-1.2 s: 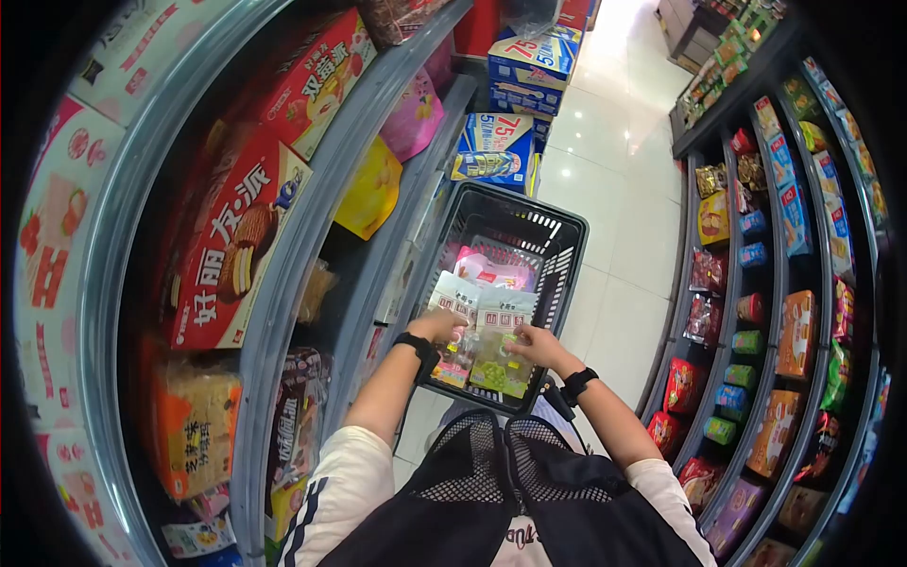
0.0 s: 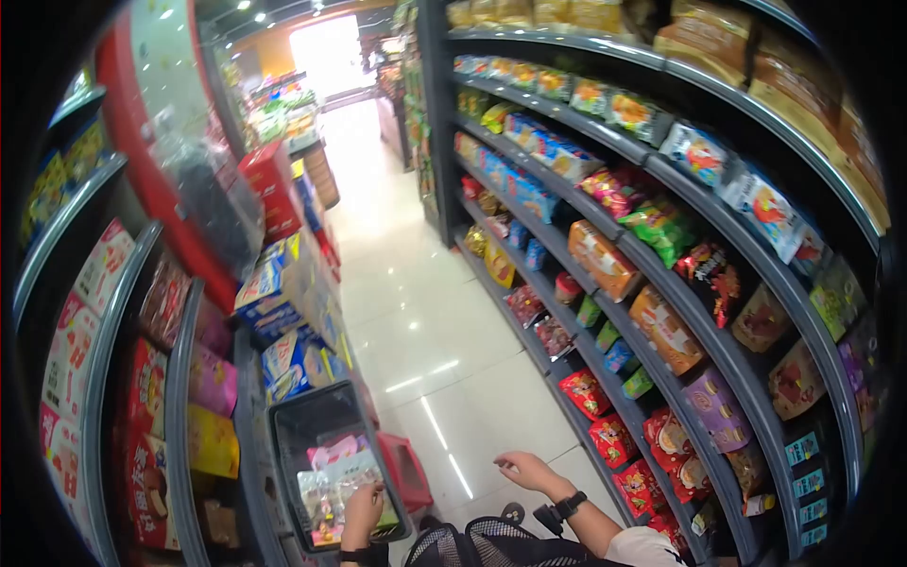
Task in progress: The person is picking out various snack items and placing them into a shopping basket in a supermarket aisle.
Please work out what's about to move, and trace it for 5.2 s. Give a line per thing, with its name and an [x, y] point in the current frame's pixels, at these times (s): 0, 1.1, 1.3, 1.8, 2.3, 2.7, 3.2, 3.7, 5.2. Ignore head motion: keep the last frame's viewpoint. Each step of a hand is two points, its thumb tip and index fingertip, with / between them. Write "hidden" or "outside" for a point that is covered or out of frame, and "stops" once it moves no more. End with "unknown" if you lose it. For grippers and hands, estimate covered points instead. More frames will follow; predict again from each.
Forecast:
blue and white snack bag: [696, 153] [696, 153] [696, 153] [696, 153] [703, 155] [698, 156] [667, 142] [490, 346] [324, 469]
blue and white snack bag: [764, 211] [764, 211] [764, 211] [764, 211] [758, 208] [757, 208] [758, 226] [628, 281] [345, 447]
left hand: [382, 494]/[382, 486] [529, 377]/[532, 374] [535, 335]/[538, 333] [598, 242]/[605, 238] [697, 145]/[699, 123] [700, 144]/[700, 125] [672, 136]/[675, 129] [502, 322]/[499, 317] [313, 462]/[321, 471]
right hand: [500, 471]/[496, 463] [691, 341]/[695, 329] [725, 254]/[732, 236] [754, 190]/[772, 173] [761, 198]/[779, 179] [765, 207]/[780, 179] [767, 216]/[779, 193] [642, 282]/[659, 247] [330, 436]/[344, 434]

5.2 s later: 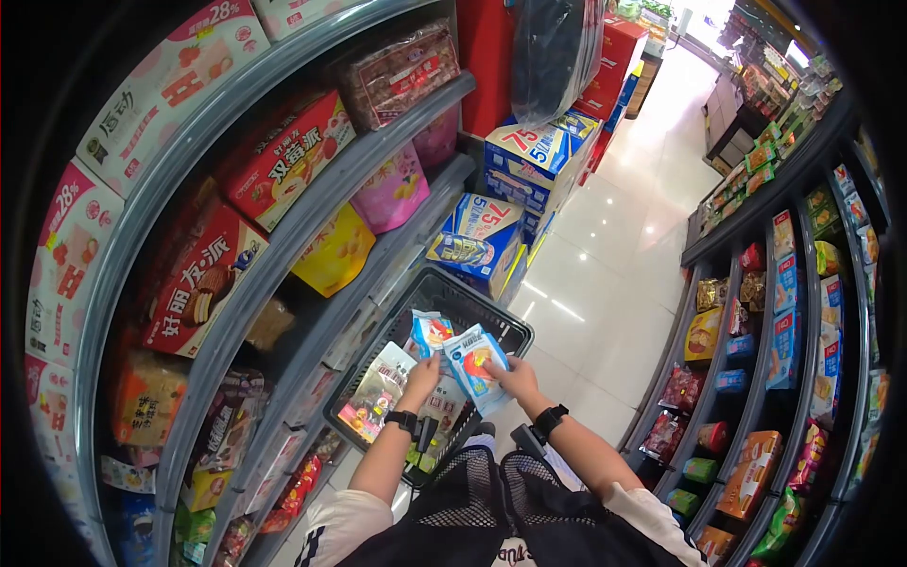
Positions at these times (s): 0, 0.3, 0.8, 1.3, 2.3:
blue and white snack bag: [478, 366] [467, 361] [487, 349] hidden hidden
left hand: [437, 353]/[433, 361] [472, 360]/[450, 350] [493, 363]/[476, 346] [631, 294]/[622, 298] [774, 298]/[772, 299]
right hand: [483, 363]/[493, 366] [491, 371]/[496, 367] [638, 379]/[631, 376] [748, 411]/[749, 405] unknown

